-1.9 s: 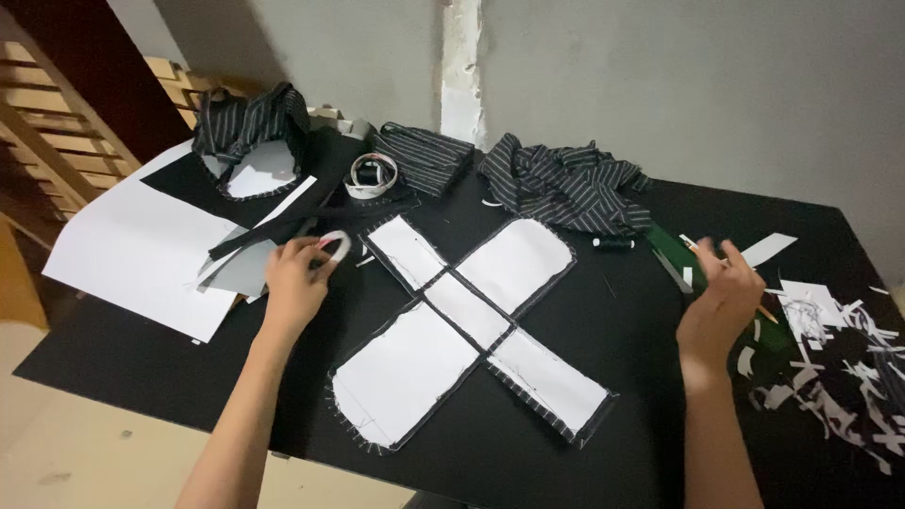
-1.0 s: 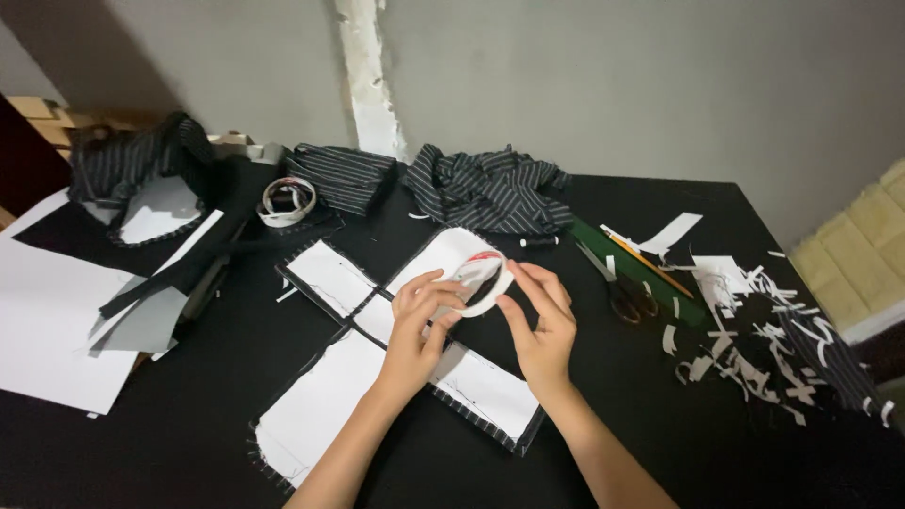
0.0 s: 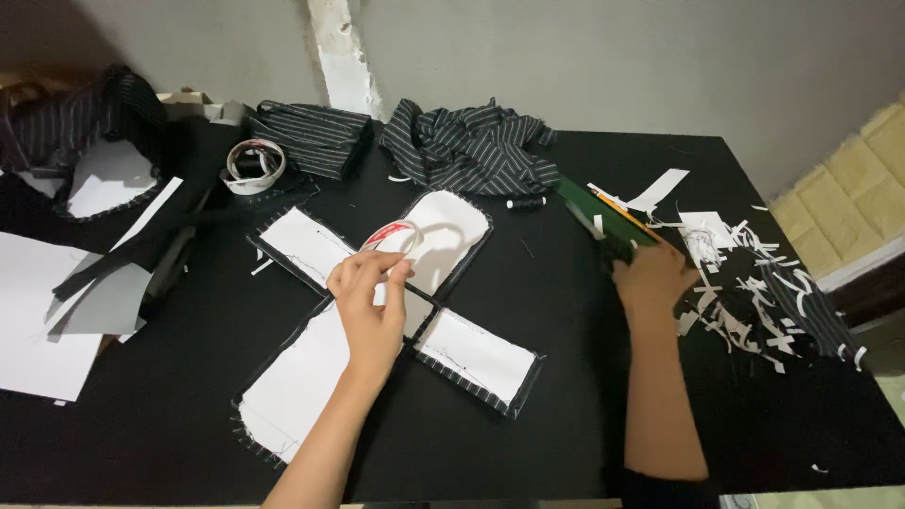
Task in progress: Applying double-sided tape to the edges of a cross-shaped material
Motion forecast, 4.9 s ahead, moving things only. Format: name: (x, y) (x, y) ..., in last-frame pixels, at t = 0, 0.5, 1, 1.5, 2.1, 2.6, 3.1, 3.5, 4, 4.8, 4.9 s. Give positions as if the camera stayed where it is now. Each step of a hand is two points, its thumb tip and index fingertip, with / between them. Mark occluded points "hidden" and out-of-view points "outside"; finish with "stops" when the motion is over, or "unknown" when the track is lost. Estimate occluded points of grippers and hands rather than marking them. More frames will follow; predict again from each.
white double-sided tape roll with red print: (392, 252) (365, 243) (363, 236) (409, 259) (405, 265) (400, 265) (338, 267) stops
scissors with black and orange handles: (605, 240) (631, 225) (626, 211) (463, 282) (465, 281) (466, 280) (500, 254) (474, 283) (476, 289) (468, 265) (463, 273)
small white tape strip: hidden hidden hidden hidden hidden (435, 247) (472, 227) (436, 267) (429, 282) (403, 258) (407, 259)
left hand: (406, 259)/(409, 273) (372, 249)/(376, 260) (369, 249)/(380, 252) (418, 266)/(421, 273) (417, 266)/(421, 272) (415, 265)/(420, 270) (362, 272)/(360, 270) (417, 275)/(413, 268) (434, 284)/(427, 282) (398, 261)/(395, 252) (405, 262)/(399, 252)
right hand: (622, 263)/(632, 272) (625, 244)/(636, 251) (628, 235)/(568, 258) (449, 327)/(489, 312) (450, 322)/(493, 309) (471, 317)/(495, 325) (511, 285)/(525, 261) (505, 288)/(509, 256) (503, 313)/(503, 279) (467, 296)/(503, 298) (456, 304)/(480, 299)

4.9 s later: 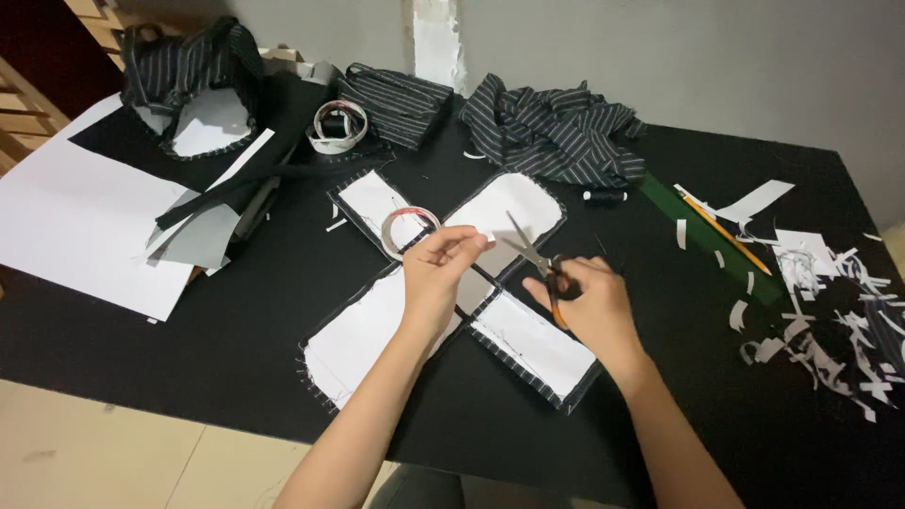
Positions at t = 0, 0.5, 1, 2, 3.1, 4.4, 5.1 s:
white double-sided tape roll with red print: (412, 233) (412, 233) (412, 233) (412, 233) (412, 233) (412, 233) (395, 280)
scissors with black and orange handles: (537, 260) (521, 286) (517, 286) (516, 292) (512, 290) (656, 246) (656, 246)
cross-shaped white and striped fabric piece: (452, 281) (452, 281) (452, 281) (452, 281) (452, 281) (452, 281) (450, 307)
small white tape strip: (486, 238) (493, 247) (491, 237) (486, 233) (485, 239) (537, 297) (578, 323)
small white tape strip: hidden hidden hidden (492, 229) (492, 231) (645, 217) (645, 217)
left hand: (485, 239)/(479, 229) (488, 244)/(487, 235) (487, 246)/(487, 239) (483, 242)/(485, 239) (481, 240)/(486, 237) (525, 270)/(535, 295) (512, 332)/(511, 305)
right hand: (526, 290)/(551, 290) (500, 311)/(520, 319) (498, 310)/(534, 334) (495, 315)/(525, 341) (494, 323)/(530, 331) (543, 298)/(543, 290) (587, 335)/(589, 327)

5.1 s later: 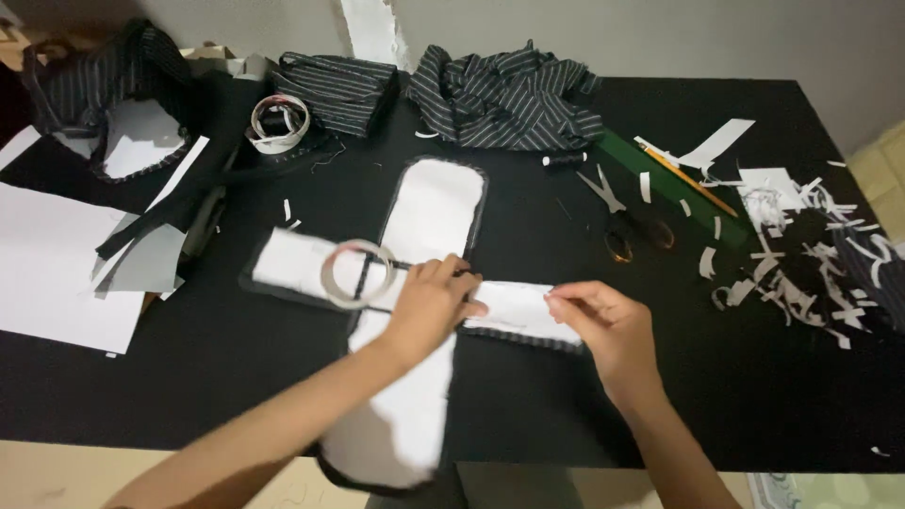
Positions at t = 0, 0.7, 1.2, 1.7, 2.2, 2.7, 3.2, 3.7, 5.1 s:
white double-sided tape roll with red print: (358, 274) (366, 292) stops
small white tape strip: (540, 294) (496, 271) (493, 273) (491, 274) (498, 277) (500, 277) hidden hidden hidden
small white tape strip: (601, 177) (601, 177) (601, 177) (601, 177) (601, 177) (601, 177) (601, 177) (608, 168) (520, 224)
left hand: (481, 310)/(477, 284) (501, 304)/(487, 281) (500, 301)/(481, 280) (498, 299)/(490, 271) (496, 300)/(487, 273) (502, 302)/(488, 273) (500, 304)/(498, 269) stops
right hand: (550, 305)/(551, 296) (505, 264)/(506, 268) (505, 273)/(504, 276) (500, 279)/(499, 278) (511, 276)/(518, 279) (513, 283)/(515, 278) (654, 200)/(652, 192) (611, 179)/(611, 180) (527, 286)/(528, 234)

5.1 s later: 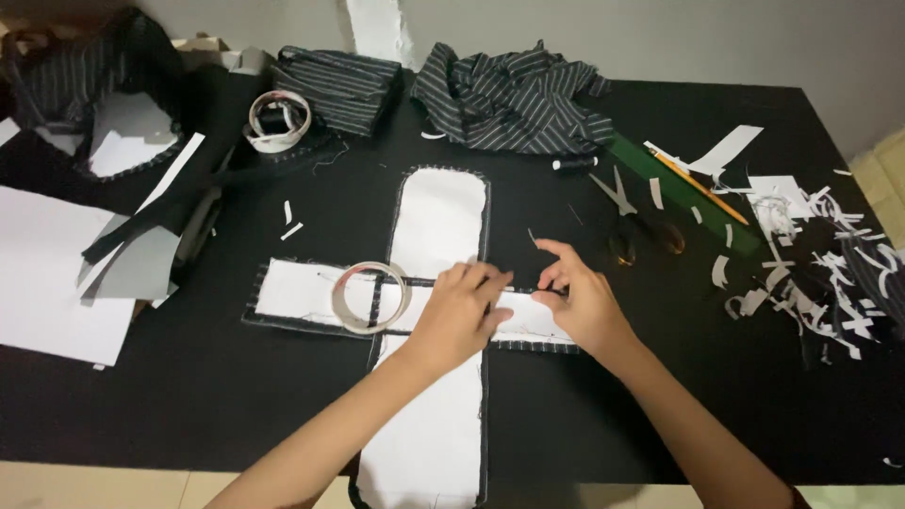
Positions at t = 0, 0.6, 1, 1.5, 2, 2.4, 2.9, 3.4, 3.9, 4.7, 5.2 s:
white double-sided tape roll with red print: (371, 297) (371, 297) (371, 297) (371, 297) (371, 297) (371, 297) (371, 297) (371, 297) (371, 297) (337, 304) (405, 237)
cross-shaped white and striped fabric piece: (430, 310) (428, 315) (412, 309) (414, 310) (415, 309) (415, 312) (415, 317) (412, 317) stops
small white tape strip: (532, 236) (526, 259) (520, 238) hidden hidden hidden hidden hidden hidden hidden hidden
left hand: (509, 316)/(508, 281) (509, 295)/(506, 284) (498, 280)/(497, 275) (496, 282)/(496, 275) (497, 285)/(498, 278) (499, 291)/(501, 282) (499, 290)/(499, 294) (501, 290)/(500, 291) (497, 290)/(494, 291) (419, 273)/(415, 253) (422, 285)/(417, 276)
right hand: (536, 298)/(537, 245) (535, 288)/(536, 262) (530, 274)/(540, 240) (514, 285)/(521, 282) (514, 286)/(526, 287) (513, 284)/(532, 292) (513, 288)/(531, 292) (527, 278)/(536, 265) (507, 289)/(515, 283) (563, 220)/(542, 214) (525, 251)/(513, 232)

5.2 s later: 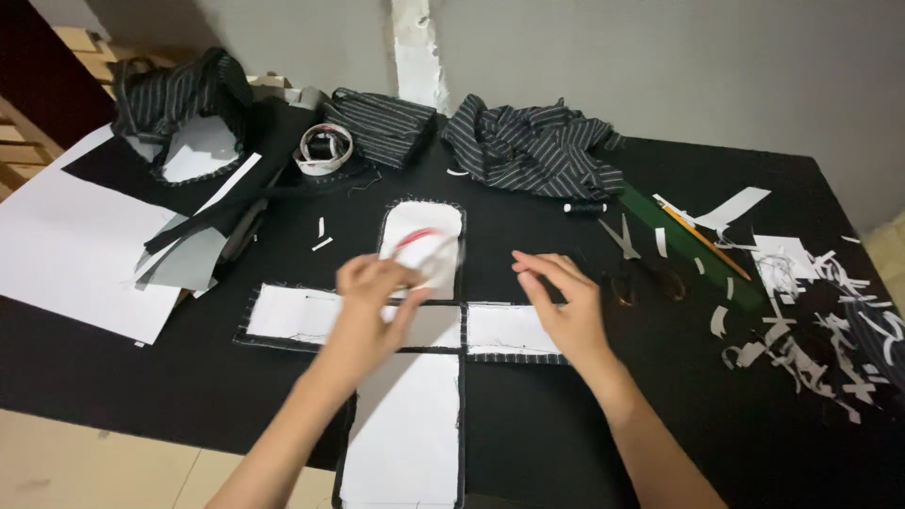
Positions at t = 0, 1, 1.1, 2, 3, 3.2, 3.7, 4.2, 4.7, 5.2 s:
white double-sided tape roll with red print: (420, 259) (485, 242) (480, 239) (445, 219) (467, 237) (469, 236) (441, 222) (408, 236) stops
scissors with black and orange handles: (629, 253) (629, 253) (629, 253) (670, 224) (506, 283) (510, 282) (536, 261) (512, 280) (505, 288) (501, 289)
short white tape strip: hidden hidden hidden hidden (489, 229) (489, 229) (517, 212) (471, 253) (466, 245) (458, 227)
left hand: (427, 296)/(423, 287) (500, 272)/(495, 270) (496, 268)/(491, 266) (448, 235)/(452, 234) (467, 246)/(469, 245) (466, 246)/(469, 245) (448, 235)/(451, 235) (457, 250)/(464, 251) (463, 250)/(462, 245) (448, 233)/(452, 234)
right hand: (521, 275)/(512, 257) (528, 266)/(526, 262) (538, 265)/(527, 258) (635, 244)/(651, 253) (499, 320)/(533, 319) (502, 315)/(536, 324) (525, 295)/(562, 293) (553, 295)/(549, 265) (537, 309)/(535, 275) (478, 333)/(507, 326)

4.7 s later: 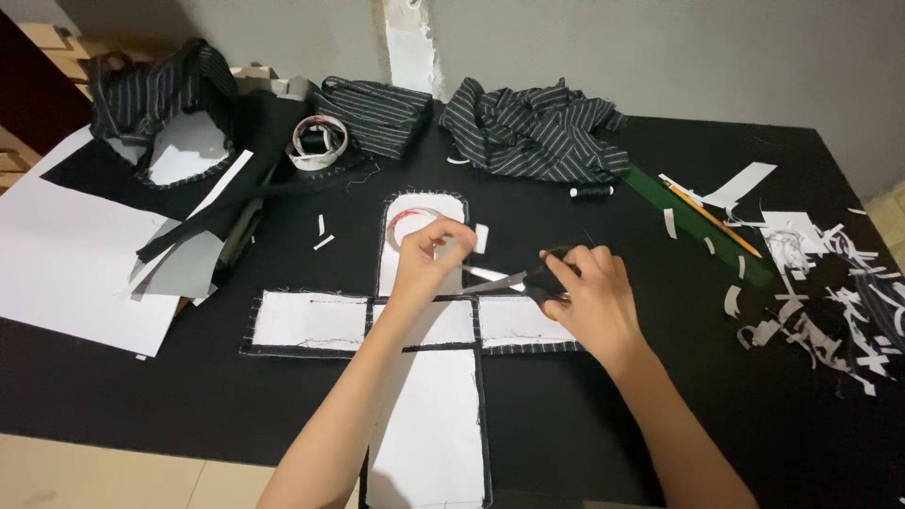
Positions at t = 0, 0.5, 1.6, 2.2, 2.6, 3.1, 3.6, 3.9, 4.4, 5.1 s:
scissors with black and orange handles: (519, 280) (517, 282) (513, 290) (514, 289) (513, 289) (586, 234) (644, 237) stops
short white tape strip: (481, 239) (471, 221) (494, 236) (495, 236) (491, 236) (479, 230) (507, 255) (524, 283) (555, 269) (549, 256)
left hand: (477, 244)/(476, 239) (461, 228)/(465, 228) (486, 243)/(490, 242) (487, 244)/(490, 242) (486, 242)/(490, 243) (477, 237)/(480, 238) (484, 237)/(506, 258) (513, 258)/(517, 290) (516, 288)/(520, 262) (518, 291)/(520, 291)
right hand: (553, 300)/(549, 265) (496, 330)/(526, 320) (496, 316)/(527, 330) (499, 313)/(527, 333) (494, 317)/(521, 334) (555, 262)/(592, 280) (636, 262)/(680, 257) (558, 272)/(558, 264) (570, 270)/(569, 265) (553, 274)/(558, 258)

